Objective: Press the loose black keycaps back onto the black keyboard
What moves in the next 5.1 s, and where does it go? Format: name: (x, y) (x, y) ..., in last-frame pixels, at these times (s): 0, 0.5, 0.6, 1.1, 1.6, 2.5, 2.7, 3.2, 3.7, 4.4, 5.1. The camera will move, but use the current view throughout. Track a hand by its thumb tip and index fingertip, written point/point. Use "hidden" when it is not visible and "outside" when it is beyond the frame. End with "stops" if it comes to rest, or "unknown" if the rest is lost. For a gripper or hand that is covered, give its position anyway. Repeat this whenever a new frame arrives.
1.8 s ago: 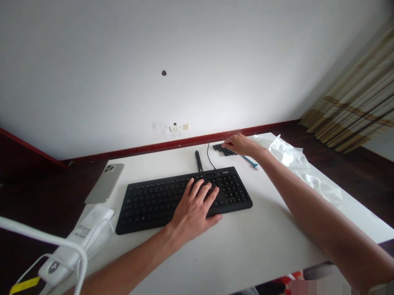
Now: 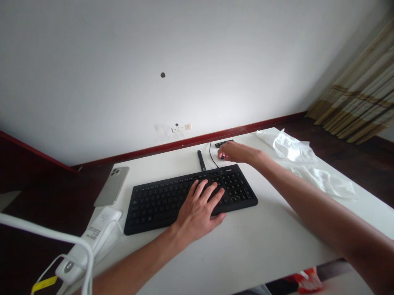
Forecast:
small black keycap: (222, 157) (220, 167) (219, 167) (222, 164) (222, 163) (223, 160) (222, 161) (221, 162) stops
left hand: (226, 215)/(225, 191) (226, 215)/(225, 191) (226, 215)/(225, 191) (226, 214)/(225, 190) (226, 216)/(225, 191) (175, 226)/(162, 201) (164, 226)/(153, 204) (165, 223)/(157, 204) (165, 223)/(157, 204) (165, 222)/(157, 203) (161, 215)/(157, 203)
right hand: (226, 158)/(220, 160) (222, 168)/(217, 165) (222, 168)/(218, 165) (223, 165)/(222, 162) (223, 164)/(221, 162) (224, 160)/(224, 161) (223, 162)/(223, 162) stops

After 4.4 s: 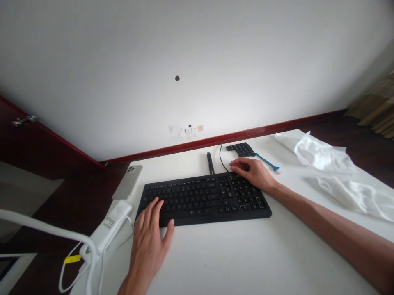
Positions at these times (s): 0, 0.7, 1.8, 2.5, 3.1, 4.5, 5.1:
small black keycap: (231, 166) (230, 167) (230, 169) (231, 168) (229, 179) (228, 189) (228, 189)
left hand: (170, 220)/(164, 202) (167, 213)/(164, 201) (165, 213)/(164, 201) (184, 184)/(184, 174) (188, 186)/(187, 177) stops
right hand: (232, 167)/(231, 167) (232, 168)/(231, 168) (231, 169)/(230, 169) (232, 169)/(231, 168) (231, 180)/(227, 180) (231, 190)/(226, 189) (231, 189)/(226, 193)

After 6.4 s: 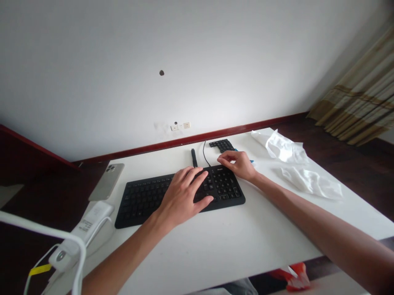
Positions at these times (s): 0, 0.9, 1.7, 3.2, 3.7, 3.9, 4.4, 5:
small black keycap: hidden hidden hidden (214, 146) (212, 151) (212, 151) (212, 150) (203, 171)
left hand: (211, 196)/(209, 174) (217, 200)/(213, 180) (216, 200)/(212, 182) (195, 177)/(192, 166) stops
right hand: (218, 160)/(219, 162) (219, 157)/(225, 162) (197, 140)/(213, 151) (217, 147)/(211, 145) (215, 147)/(211, 147) (215, 148)/(211, 146) (212, 153)/(210, 153) (210, 173)/(205, 173)

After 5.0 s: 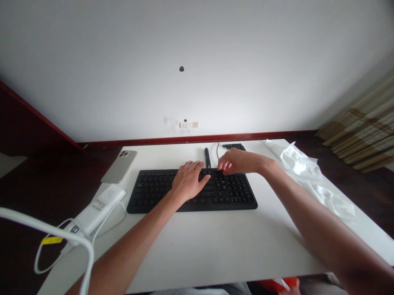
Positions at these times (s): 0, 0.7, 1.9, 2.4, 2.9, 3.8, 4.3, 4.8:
right hand: (226, 173)/(220, 173) (219, 179)/(218, 177) (220, 174)/(217, 178) (218, 174)/(218, 177) (218, 170)/(217, 173) (219, 175)/(215, 176) stops

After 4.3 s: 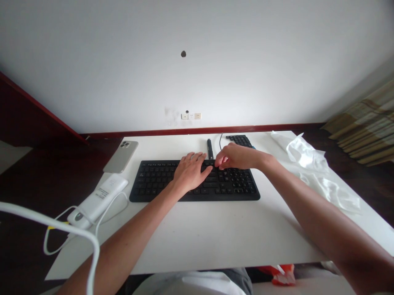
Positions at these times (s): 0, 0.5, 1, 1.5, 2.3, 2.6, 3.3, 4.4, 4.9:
left hand: (211, 166)/(207, 156) (211, 166)/(207, 156) (211, 166)/(208, 155) (211, 167)/(207, 156) (211, 166)/(207, 155) (211, 167)/(207, 154) (211, 167)/(207, 155) (256, 170)/(234, 191) unknown
right hand: (222, 167)/(218, 169) (222, 167)/(218, 170) (220, 165)/(218, 167) (222, 168)/(219, 168) (222, 166)/(217, 169) (221, 166)/(217, 169) (222, 166)/(218, 170) (226, 152)/(226, 152) (238, 142)/(233, 135)

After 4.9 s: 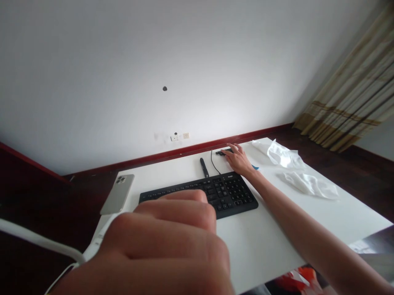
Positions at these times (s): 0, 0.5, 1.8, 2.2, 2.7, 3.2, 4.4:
small black keycap: (222, 154) (222, 160) (217, 167) (217, 167) (217, 168) (216, 167) (221, 184)
right hand: (228, 157)/(222, 151) (225, 161)/(222, 160) (219, 168)/(216, 166) (219, 168)/(216, 166) (219, 168)/(216, 167) (219, 168)/(216, 167) (223, 184)/(221, 186)

